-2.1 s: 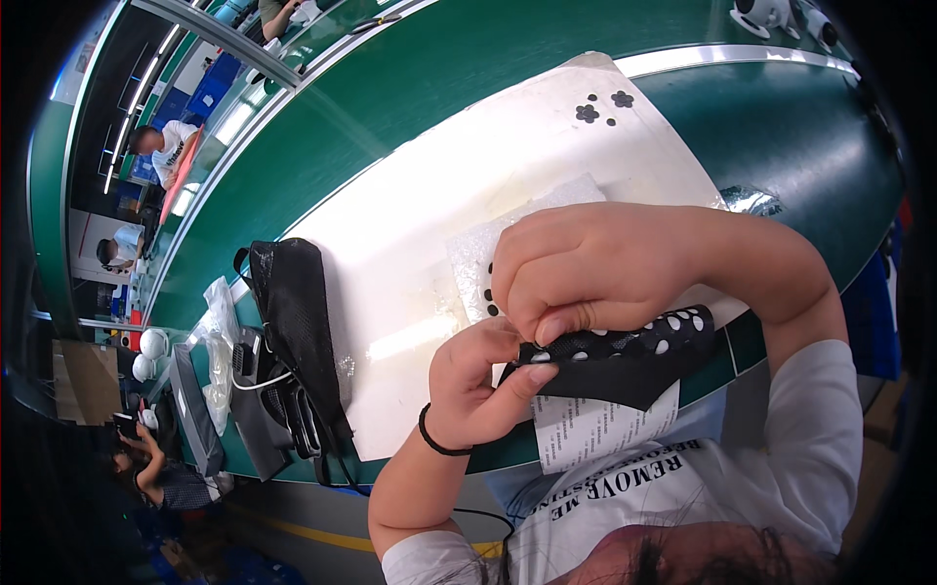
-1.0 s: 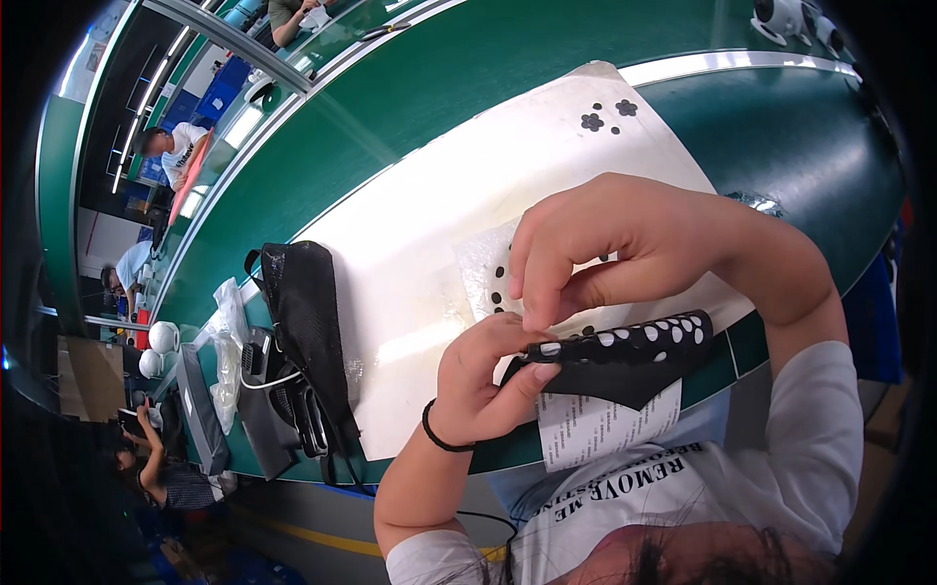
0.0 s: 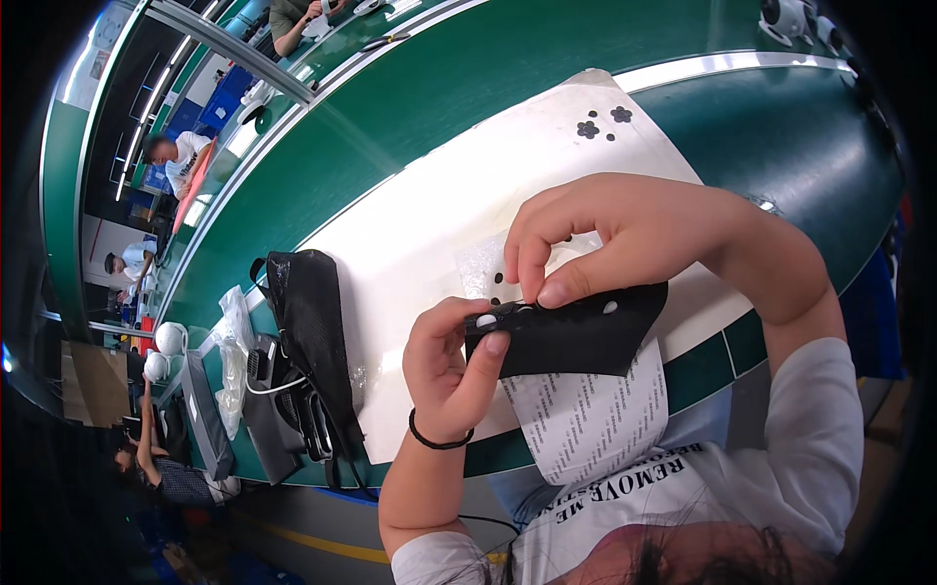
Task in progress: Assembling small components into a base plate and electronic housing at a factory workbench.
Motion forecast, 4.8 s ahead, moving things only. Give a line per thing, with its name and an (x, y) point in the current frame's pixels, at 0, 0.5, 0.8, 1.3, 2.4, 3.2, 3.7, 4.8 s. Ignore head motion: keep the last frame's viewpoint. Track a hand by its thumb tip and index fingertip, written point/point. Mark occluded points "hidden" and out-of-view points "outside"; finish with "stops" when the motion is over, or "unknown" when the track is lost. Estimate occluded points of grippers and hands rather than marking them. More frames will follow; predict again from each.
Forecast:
black adhesive dot sheet with white printed backing: (571, 348) (572, 346) (570, 346) (567, 346) (560, 329) (563, 332) (573, 336) (565, 336)
left hand: (500, 337)/(478, 304) (498, 333)/(475, 303) (501, 331)/(479, 304) (506, 321)/(483, 271) (502, 298)/(494, 262) (507, 297)/(500, 258) (514, 301)/(507, 259) (511, 304)/(502, 259)

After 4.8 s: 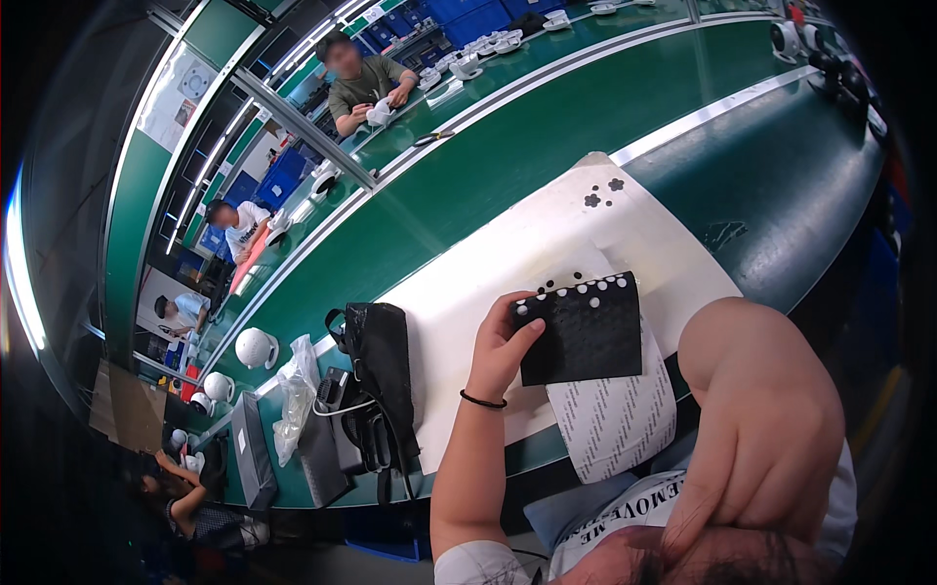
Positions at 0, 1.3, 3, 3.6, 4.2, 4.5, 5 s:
black adhesive dot sheet with white printed backing: (584, 345) (587, 346) (586, 303) (581, 325) (585, 341) stops
right hand: (796, 559)/(761, 544) (626, 185)/(614, 263) (612, 490)/(616, 480) (639, 538)/(566, 494) (622, 486)/(571, 495) (622, 484)/(571, 493) (620, 492)/(564, 503)

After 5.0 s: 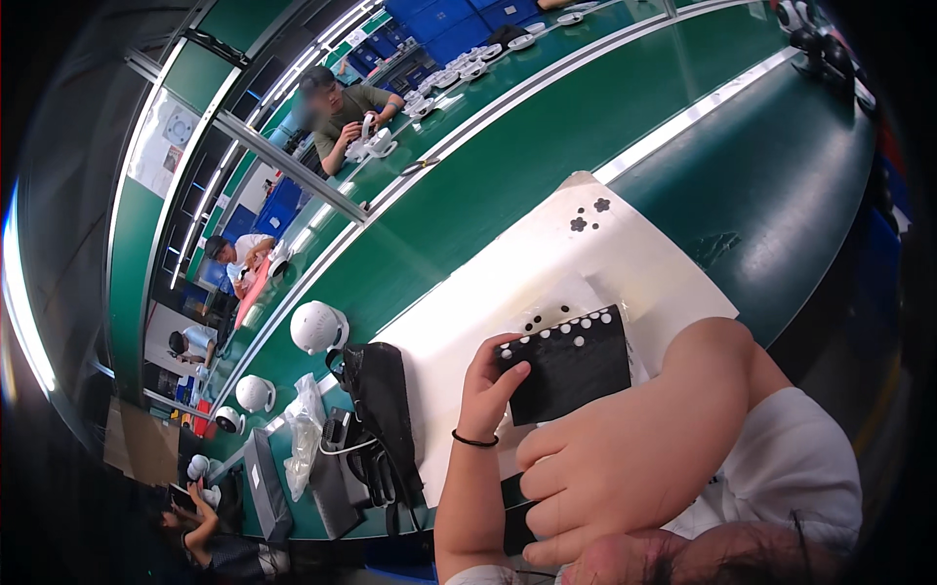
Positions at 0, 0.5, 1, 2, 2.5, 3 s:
black adhesive dot sheet with white printed backing: (570, 374) (572, 374) (572, 375) (524, 366) (537, 358) (538, 358)
left hand: (528, 366)/(519, 336) (529, 366)/(522, 336) (529, 366)/(521, 336) (470, 361)/(454, 339) (505, 367)/(475, 332) (496, 360)/(485, 351)
right hand: (590, 536)/(535, 546) (607, 547)/(598, 537) (604, 535)/(533, 571) (560, 331)/(528, 290) (551, 311)/(531, 294) (549, 312)/(538, 304)

